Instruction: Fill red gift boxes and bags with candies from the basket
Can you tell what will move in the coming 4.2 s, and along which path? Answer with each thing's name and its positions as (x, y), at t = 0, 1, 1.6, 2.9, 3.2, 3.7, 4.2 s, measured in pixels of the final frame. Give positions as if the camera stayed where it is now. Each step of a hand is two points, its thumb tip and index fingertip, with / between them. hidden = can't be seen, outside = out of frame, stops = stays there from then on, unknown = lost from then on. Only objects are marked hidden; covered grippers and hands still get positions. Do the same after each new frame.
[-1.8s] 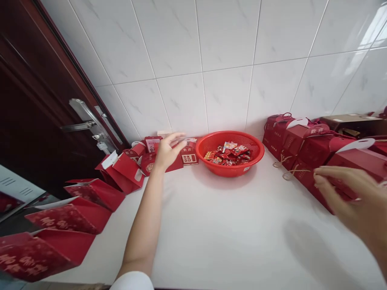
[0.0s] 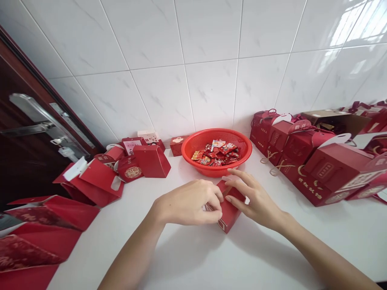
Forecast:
red gift box with square double-happiness label: (226, 207) (214, 202) (218, 203) (217, 195) stops
handful of red wrapped candies: hidden hidden hidden hidden hidden (225, 143) (230, 136)
left hand: (219, 211)/(215, 224) (203, 206)/(205, 192) (204, 219)/(205, 192) (216, 172)/(223, 158) (218, 160)/(217, 154) (214, 144)/(223, 140) (223, 157)/(222, 148)
right hand: (229, 194)/(224, 186) (218, 188)/(227, 191) (231, 211)/(228, 183) (221, 151)/(221, 149) (222, 152)/(220, 150) (221, 146)/(221, 144) (226, 138)/(229, 136)

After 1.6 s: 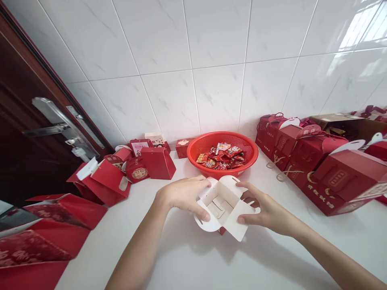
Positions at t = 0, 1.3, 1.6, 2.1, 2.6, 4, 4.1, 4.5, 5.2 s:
red gift box with square double-happiness label: (224, 207) (224, 199) stops
handful of red wrapped candies: hidden hidden hidden (231, 146) (236, 139) stops
left hand: (210, 223)/(211, 195) (222, 175)/(228, 162) (223, 163)/(222, 157) (220, 147)/(228, 143) (229, 160)/(228, 151) (223, 166)/(221, 167) (219, 166)/(215, 167) (214, 161)/(209, 159) (220, 162)/(219, 162)
right hand: (238, 216)/(234, 187) (227, 154)/(227, 152) (228, 155)/(225, 153) (227, 150)/(227, 147) (232, 142)/(235, 139) (235, 136)/(238, 135) stops

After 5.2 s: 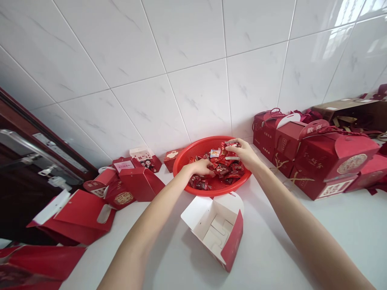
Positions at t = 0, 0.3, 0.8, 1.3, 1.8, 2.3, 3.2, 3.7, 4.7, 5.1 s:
handful of red wrapped candies: (230, 147) (229, 148) (229, 149) (229, 149) (231, 148) (213, 159) (213, 169) (216, 170) (214, 200) (210, 249)
handful of red and white wrapped candies: hidden (214, 156) (214, 156) (214, 156) (207, 147) (187, 176) (178, 187) (183, 190) (206, 260) (206, 260)
left hand: (214, 175)/(212, 175) (217, 163)/(217, 163) (221, 162)/(219, 160) (220, 161)/(218, 158) (208, 146)/(213, 149) (195, 168)/(199, 158) (198, 182)/(192, 160) (202, 186)/(196, 164) (202, 255)/(202, 212) (201, 258)/(203, 218)
right hand: (225, 148)/(227, 144) (224, 148)/(228, 143) (224, 148)/(227, 143) (225, 149)/(227, 145) (225, 148)/(227, 142) (207, 159)/(210, 149) (205, 172)/(207, 159) (209, 174)/(208, 161) (215, 207)/(202, 205) (195, 222)/(197, 206)

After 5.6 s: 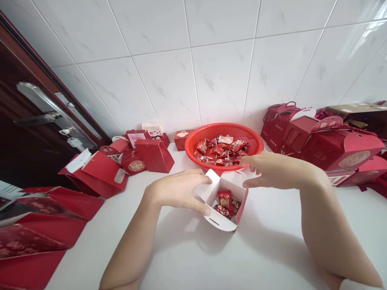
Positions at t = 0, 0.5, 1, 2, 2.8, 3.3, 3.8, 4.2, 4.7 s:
red gift box with square double-happiness label: (225, 202) (228, 206) (228, 207) (227, 212) (241, 212) (263, 210) outside (369, 191) (369, 191)
left hand: (213, 213)/(210, 188) (223, 233)/(220, 206) (226, 208)/(223, 210) (224, 209)/(212, 205) (244, 212)/(229, 195) (265, 213)/(257, 196) (247, 218)/(245, 199) (242, 216)/(244, 199) (193, 146)/(197, 143)
right hand: (244, 181)/(245, 174) (247, 191)/(250, 184) (240, 190)/(247, 181) (234, 200)/(238, 192) (237, 223)/(237, 193) (252, 209)/(254, 187) (385, 195)/outside (380, 180)/outside (244, 213)/(236, 202)

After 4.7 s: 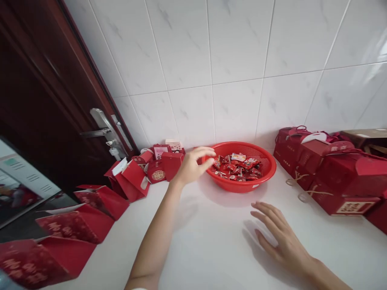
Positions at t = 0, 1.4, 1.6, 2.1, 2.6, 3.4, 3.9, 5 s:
dark red gift box with round emblem and cord handles: (156, 172) (208, 148) (255, 203) (246, 210) (237, 208) (228, 216) (236, 213) (231, 213)
left hand: (213, 160)/(216, 157) (202, 156)/(189, 131) (243, 207)/(261, 200) (246, 212)/(253, 216) (233, 200)/(234, 212) (227, 197)/(247, 199) (221, 197)/(240, 193) (229, 199)/(232, 190)
right hand: (258, 227)/(250, 214) (257, 217)/(253, 210) (273, 202)/(265, 201) (266, 212)/(263, 193) (245, 202)/(239, 193) (248, 218)/(235, 212) (245, 221)/(241, 211) (248, 166)/(243, 168)

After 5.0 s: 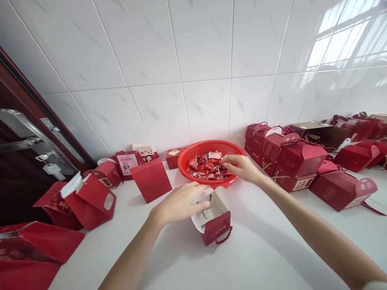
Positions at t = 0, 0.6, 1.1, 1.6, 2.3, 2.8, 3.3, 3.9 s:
left hand: (210, 202)/(213, 191) (201, 178)/(205, 173) (209, 163)/(211, 160) (201, 160)/(207, 158) (206, 167)/(211, 166) (210, 180)/(213, 177) (210, 186)/(216, 180) (212, 163)/(208, 167)
right hand: (225, 165)/(220, 167) (220, 159)/(214, 160) (221, 155)/(215, 154) unknown

